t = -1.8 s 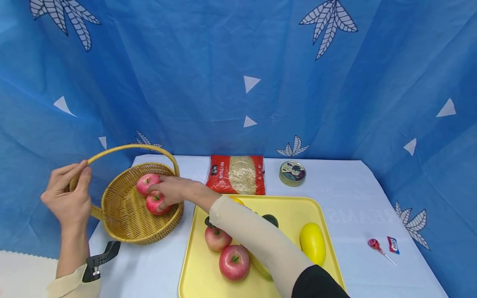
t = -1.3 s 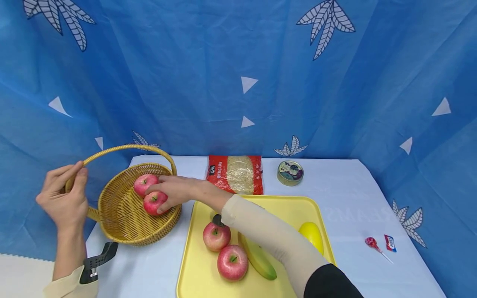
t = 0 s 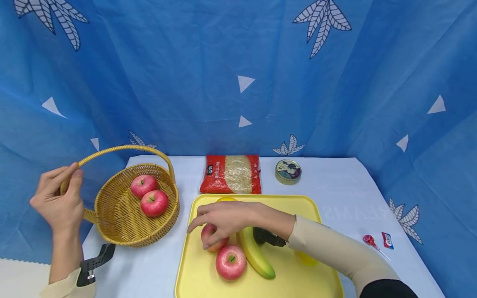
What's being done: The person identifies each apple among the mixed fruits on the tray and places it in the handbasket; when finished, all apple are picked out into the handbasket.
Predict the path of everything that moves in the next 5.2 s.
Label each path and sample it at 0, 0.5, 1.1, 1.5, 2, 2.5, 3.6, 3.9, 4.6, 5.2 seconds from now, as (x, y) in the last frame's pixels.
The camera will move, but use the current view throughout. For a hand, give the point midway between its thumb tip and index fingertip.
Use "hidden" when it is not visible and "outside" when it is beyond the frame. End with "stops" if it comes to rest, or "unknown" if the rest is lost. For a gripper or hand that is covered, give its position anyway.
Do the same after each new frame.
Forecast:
red apple: (231, 262) (231, 262) (231, 264) (232, 267) (232, 269) (232, 271) (233, 272) (232, 273) stops
right hand: (194, 244) (217, 260) (225, 273) (227, 275) (228, 278) (228, 281) (228, 283) (227, 283) (225, 282) (222, 283)

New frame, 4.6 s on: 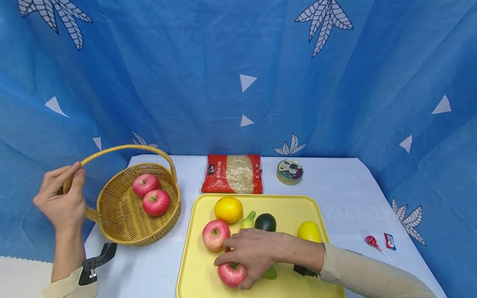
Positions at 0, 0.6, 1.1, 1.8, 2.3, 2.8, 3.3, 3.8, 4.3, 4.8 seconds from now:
red apple: (233, 272) (230, 272) (227, 272) (222, 267) (213, 260) (202, 253) (188, 248) (180, 238) (169, 228) (158, 222)
right hand: (227, 281) (224, 282) (220, 282) (214, 277) (206, 269) (194, 262) (180, 257) (173, 246) (160, 236) (148, 228)

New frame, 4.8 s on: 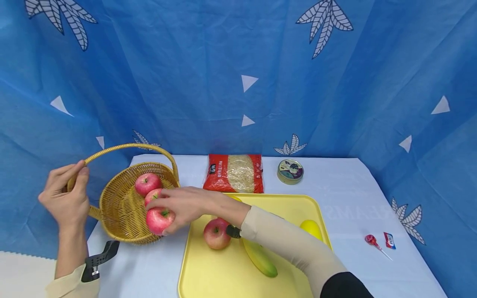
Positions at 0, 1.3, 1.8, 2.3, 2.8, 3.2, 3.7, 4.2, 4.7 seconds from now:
red apple: (156, 198) (158, 193) (161, 187) (160, 183) stops
red apple: (160, 219) (149, 218) (157, 212) (158, 205) stops
red apple: (148, 185) (148, 185) (148, 185) (138, 182) stops
right hand: (151, 226) (138, 223) (147, 217) (148, 209) stops

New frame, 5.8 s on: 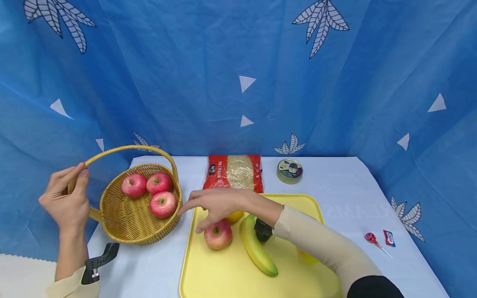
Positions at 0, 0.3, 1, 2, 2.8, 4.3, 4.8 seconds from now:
pink-red apple: (218, 235) (218, 235) (217, 235) (217, 243) (217, 244) (211, 242) (207, 239)
right hand: (186, 227) (199, 233) (209, 238) (213, 250) (213, 250) (205, 247) (200, 245)

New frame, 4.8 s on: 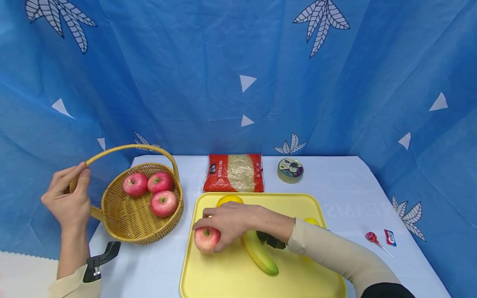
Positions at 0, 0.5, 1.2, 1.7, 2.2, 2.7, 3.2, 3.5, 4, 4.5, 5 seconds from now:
red apple: (160, 184) (160, 184) (160, 184) (160, 184) (160, 184) (160, 184) (160, 184) (160, 184) (155, 181) (144, 180) (144, 180)
red apple: (164, 204) (164, 204) (164, 204) (164, 204) (164, 204) (164, 204) (164, 204) (164, 204) (165, 189) (163, 185) (163, 185)
pink-red apple: (208, 238) (199, 233) (182, 228) (172, 223) (163, 221) (149, 220) (144, 221) (148, 220) (150, 217) stops
red apple: (136, 185) (136, 185) (136, 185) (136, 185) (136, 185) (136, 185) (136, 185) (136, 185) (128, 190) (131, 202) (129, 203)
right hand: (201, 243) (192, 240) (173, 234) (162, 229) (153, 227) (138, 225) (134, 226) (139, 224) (143, 221) stops

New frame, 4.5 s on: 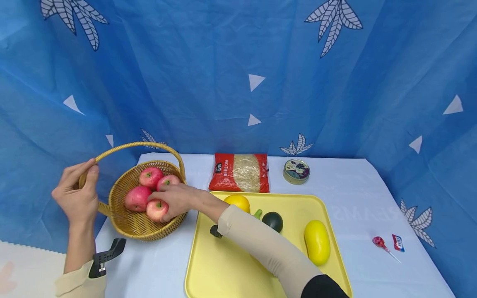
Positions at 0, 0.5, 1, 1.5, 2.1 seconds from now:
right hand: (151, 213) (151, 215) (138, 210) (131, 208) (138, 204)

